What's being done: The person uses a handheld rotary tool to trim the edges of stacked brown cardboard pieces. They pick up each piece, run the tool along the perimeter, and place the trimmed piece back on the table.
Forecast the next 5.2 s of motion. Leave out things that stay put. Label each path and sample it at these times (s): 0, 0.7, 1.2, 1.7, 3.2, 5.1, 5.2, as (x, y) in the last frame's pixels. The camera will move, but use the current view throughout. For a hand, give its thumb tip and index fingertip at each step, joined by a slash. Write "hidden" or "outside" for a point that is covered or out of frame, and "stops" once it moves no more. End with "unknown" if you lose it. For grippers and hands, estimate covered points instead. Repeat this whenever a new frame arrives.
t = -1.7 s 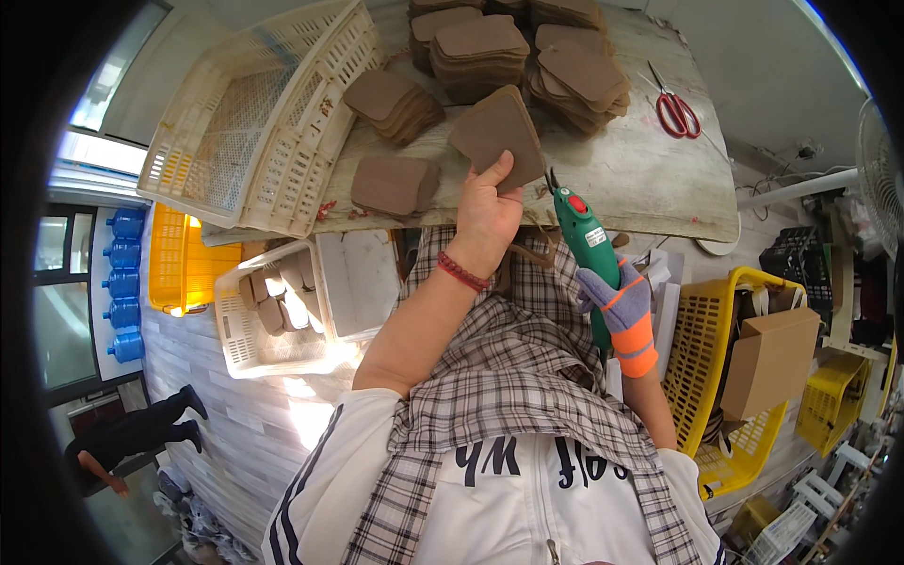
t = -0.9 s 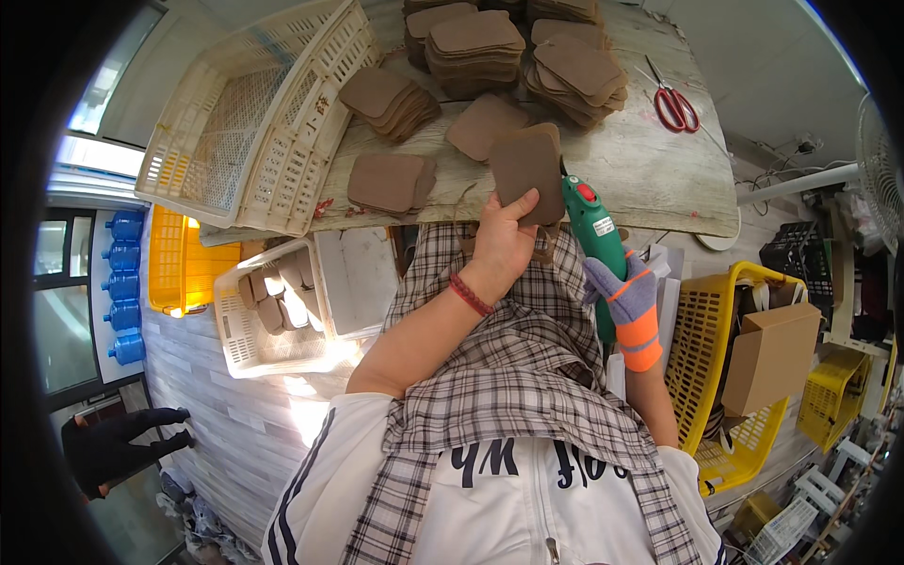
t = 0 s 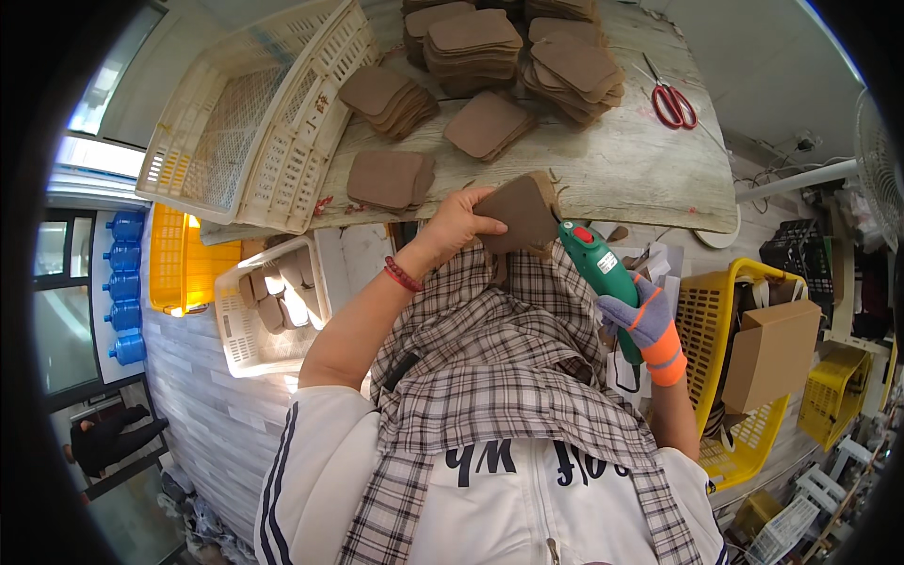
green electric cutter: (603, 274) (595, 271) (577, 279) (567, 278) (583, 256) (614, 246) (616, 247)
brown rounded cardboard piece: (514, 213) (504, 235) (478, 227) (484, 249) (380, 178) stops
brown rounded cardboard piece: (486, 123) (486, 123) (486, 123) (486, 123) (496, 120) (533, 190) (532, 190)
left hand: (505, 228)/(513, 197) (491, 229)/(493, 212) (476, 207)/(476, 194) (492, 230)/(494, 217) (491, 133)/(471, 120) (523, 209)/(528, 189) (521, 208)/(526, 187)
right hand: (600, 299)/(607, 287) (590, 296)/(596, 284) (576, 307)/(583, 291) (564, 307)/(572, 289) (577, 279)/(585, 273) (606, 267)/(611, 254) (606, 271)/(611, 258)

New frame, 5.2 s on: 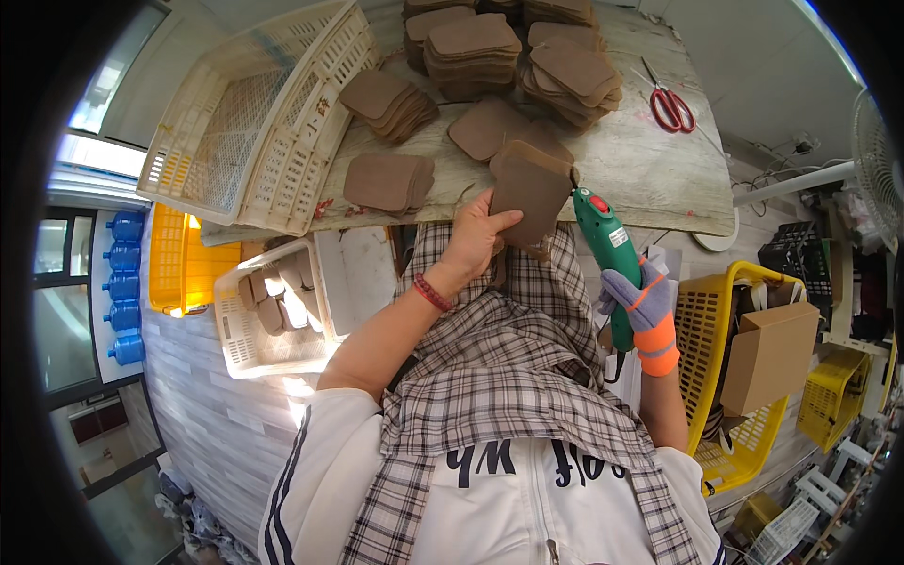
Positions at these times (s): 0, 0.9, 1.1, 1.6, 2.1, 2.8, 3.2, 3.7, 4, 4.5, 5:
green electric cutter: (613, 250) (589, 272) (588, 274) (574, 282) (564, 282) (560, 276) (569, 269) (592, 271) (601, 268) (605, 271) (592, 267)
brown rounded cardboard piece: (530, 194) (506, 240) (489, 232) (479, 237) (485, 258) (459, 243) (380, 176) stops
brown rounded cardboard piece: (540, 145) (540, 145) (540, 145) (540, 145) (540, 145) (540, 145) (540, 145) (536, 156) (547, 169) (545, 198) (508, 166)
left hand: (519, 212)/(524, 190) (494, 241)/(505, 224) (477, 219)/(475, 205) (478, 218)/(478, 206) (491, 242)/(495, 227) (461, 226)/(463, 171) (364, 165)/(357, 139) (526, 180)/(510, 143) (529, 189)/(511, 153) (523, 213)/(506, 197) (503, 181)/(500, 165)
right hand: (604, 273)/(609, 261) (585, 297)/(592, 283) (586, 300)/(592, 286) (573, 311)/(580, 292) (563, 313)/(570, 293) (559, 305)/(569, 281) (566, 296)/(574, 277) (585, 293)/(594, 285) (594, 289)/(601, 283) (596, 291)/(604, 285) (580, 291)/(593, 278)

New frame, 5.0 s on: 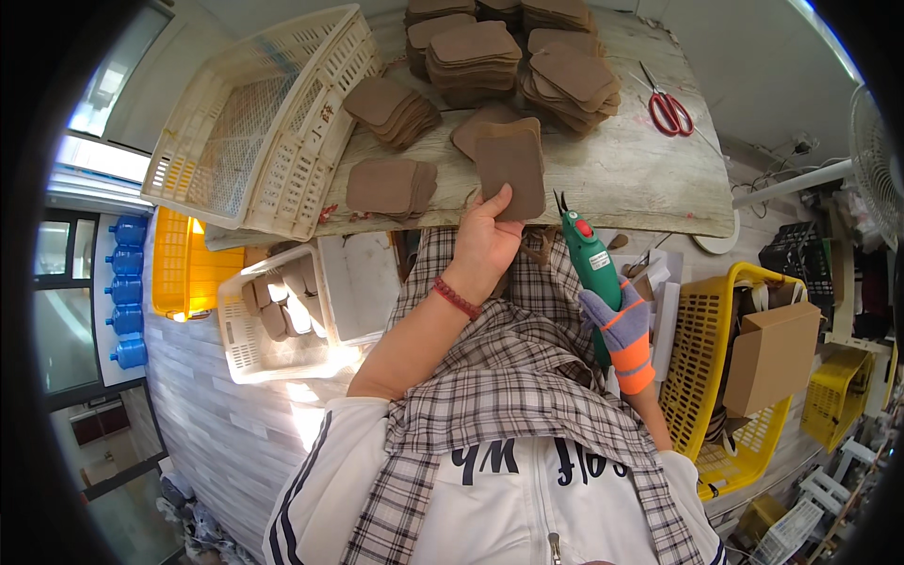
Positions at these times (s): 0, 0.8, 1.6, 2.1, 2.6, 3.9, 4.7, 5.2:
green electric cutter: (593, 270) (594, 260) (614, 254) (600, 286) (591, 279) (561, 288) (586, 267) (586, 266)
brown rounded cardboard piece: (510, 171) (519, 158) (546, 198) (517, 222) (511, 249) (485, 268) (377, 184) (377, 184)
left hand: (505, 186)/(502, 171) (521, 179)/(514, 161) (538, 219)/(537, 197) (500, 235)/(509, 212) (495, 252)/(505, 231) (489, 250)/(492, 236) (369, 161)/(360, 137) (491, 149)/(472, 133)
right hand: (582, 294)/(595, 281) (580, 286)/(593, 275) (601, 275)/(611, 258) (593, 312)/(603, 295) (585, 307)/(593, 293) (560, 319)/(568, 299) (580, 292)/(587, 281) (580, 286)/(586, 283)

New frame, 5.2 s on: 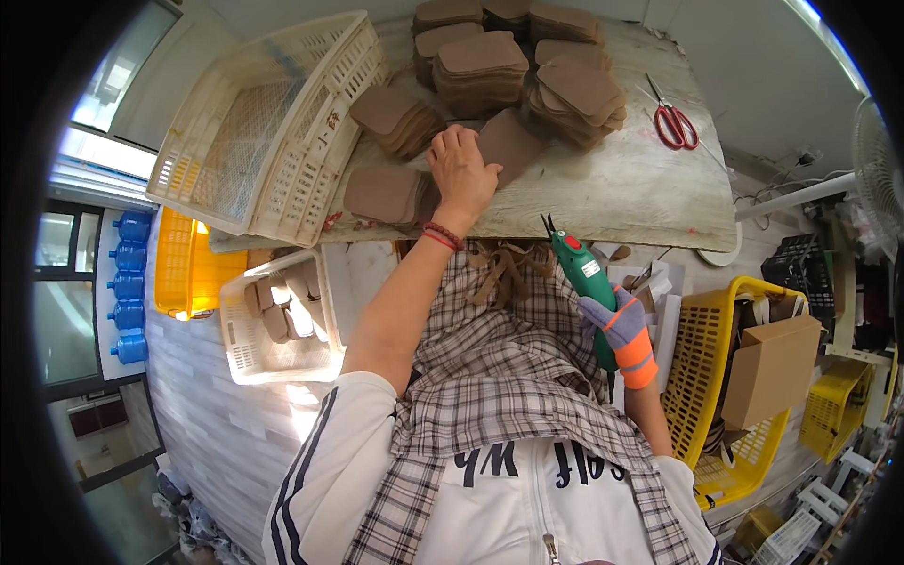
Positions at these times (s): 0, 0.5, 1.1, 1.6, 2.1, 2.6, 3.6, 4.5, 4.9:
green electric cutter: (588, 280) (586, 275) (592, 268) (604, 264) (615, 272) (595, 294) (575, 301) (563, 283) (584, 283)
brown rounded cardboard piece: (507, 145) (495, 155) (510, 165) (535, 191) (535, 214) (516, 246) (486, 256) (432, 229) (374, 190)
left hand: (495, 160)/(477, 144) (497, 173)/(483, 161) (512, 183)/(504, 167) (538, 212)/(536, 194) (522, 234)/(525, 209) (499, 257)/(512, 236) (484, 236)/(483, 225) (421, 211)/(425, 192) (442, 158)/(432, 131)
right hand: (581, 300)/(587, 296) (578, 297)/(587, 291) (580, 292)/(590, 280) (591, 286)/(600, 273) (605, 295)/(611, 283) (590, 322)/(596, 306) (572, 332)/(580, 313) (557, 310)/(564, 292) (578, 308)/(586, 299)

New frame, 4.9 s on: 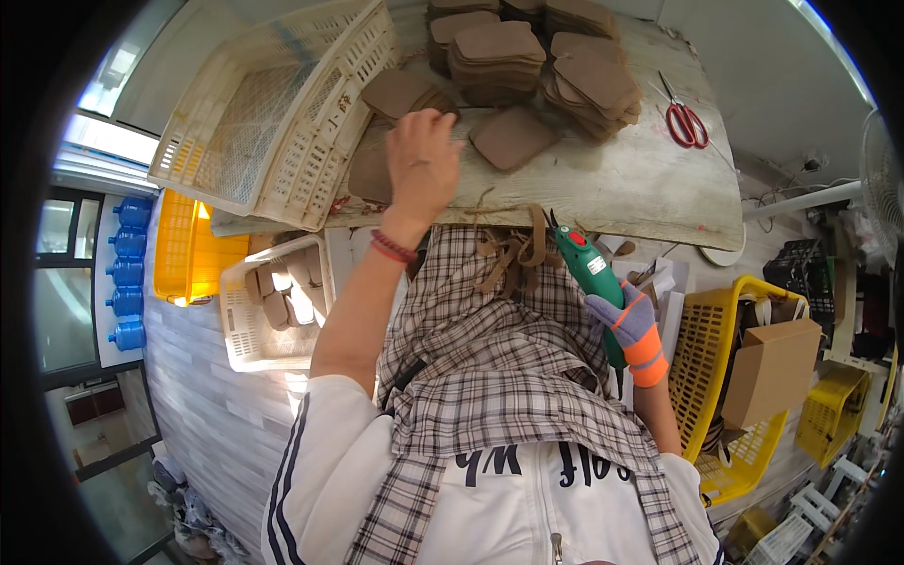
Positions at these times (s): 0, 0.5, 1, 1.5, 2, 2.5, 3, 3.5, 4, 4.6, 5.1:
green electric cutter: (593, 275) (594, 276) (598, 269) (601, 264) (610, 261) (620, 263) (604, 287) (596, 284) (583, 295) (573, 294) (557, 280)
brown rounded cardboard piece: (513, 137) (524, 151) (514, 159) (526, 160) (545, 184) (544, 205) (525, 235) (513, 249) (491, 242) (497, 266) (479, 273)
left hand: (453, 145)/(445, 117) (510, 163)/(494, 146) (504, 166)/(498, 156) (531, 180)/(521, 157) (548, 205)/(541, 179) (534, 225)/(536, 196) (509, 247)/(524, 222) (495, 244)/(502, 224) (485, 223)/(490, 204) (500, 250)/(512, 212) (480, 253)/(498, 195)
right hand: (587, 300)/(594, 292) (588, 297)/(594, 293) (588, 290)/(596, 286) (592, 286)/(599, 279) (599, 280)/(606, 272) (612, 284)/(617, 271) (599, 314)/(607, 299) (592, 312)/(600, 298) (582, 322)/(589, 306) (572, 324)/(580, 303) (556, 311)/(561, 290)

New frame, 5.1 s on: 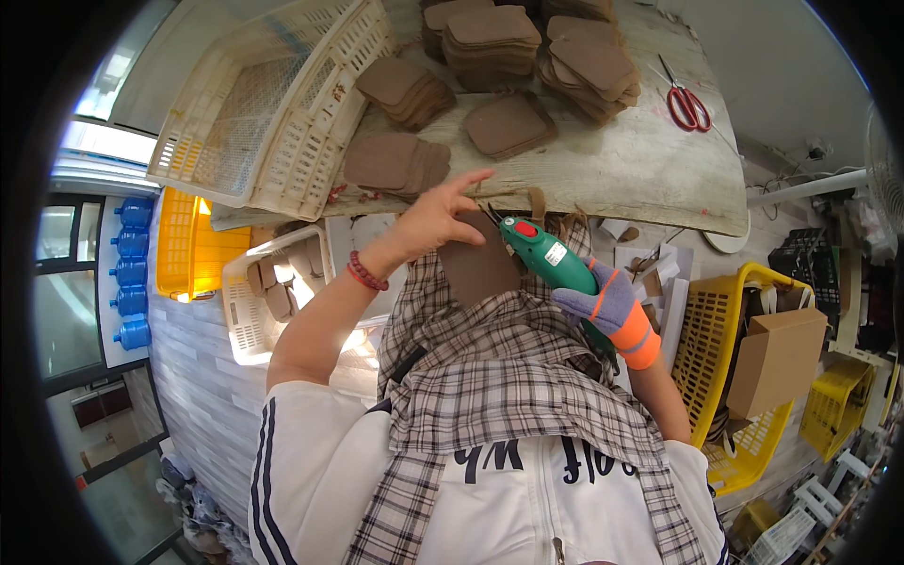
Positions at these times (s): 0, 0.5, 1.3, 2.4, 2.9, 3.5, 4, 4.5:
green electric cutter: (558, 264) (588, 268) (578, 280) (603, 265) (603, 264) (599, 258) (607, 249) (613, 249)
brown rounded cardboard piece: (477, 257) (466, 233) (485, 230) (376, 155) stops
brown rounded cardboard piece: (507, 123) (507, 123) (507, 123) (507, 123) (514, 127) (506, 139) (526, 140) (538, 152)
left hand: (479, 237)/(496, 178) (460, 208)/(480, 141) (486, 208)/(496, 169) (369, 140)/(361, 115) (497, 139)/(482, 115) (497, 145)/(483, 144) (530, 157)/(513, 133) (544, 170)/(528, 142)
right hand: (557, 296)/(562, 274) (583, 297)/(588, 280) (575, 313)/(580, 288) (597, 292)/(603, 282) (596, 286)/(601, 282) (592, 278)/(600, 275) (597, 270)/(604, 266) (601, 270)/(607, 264)

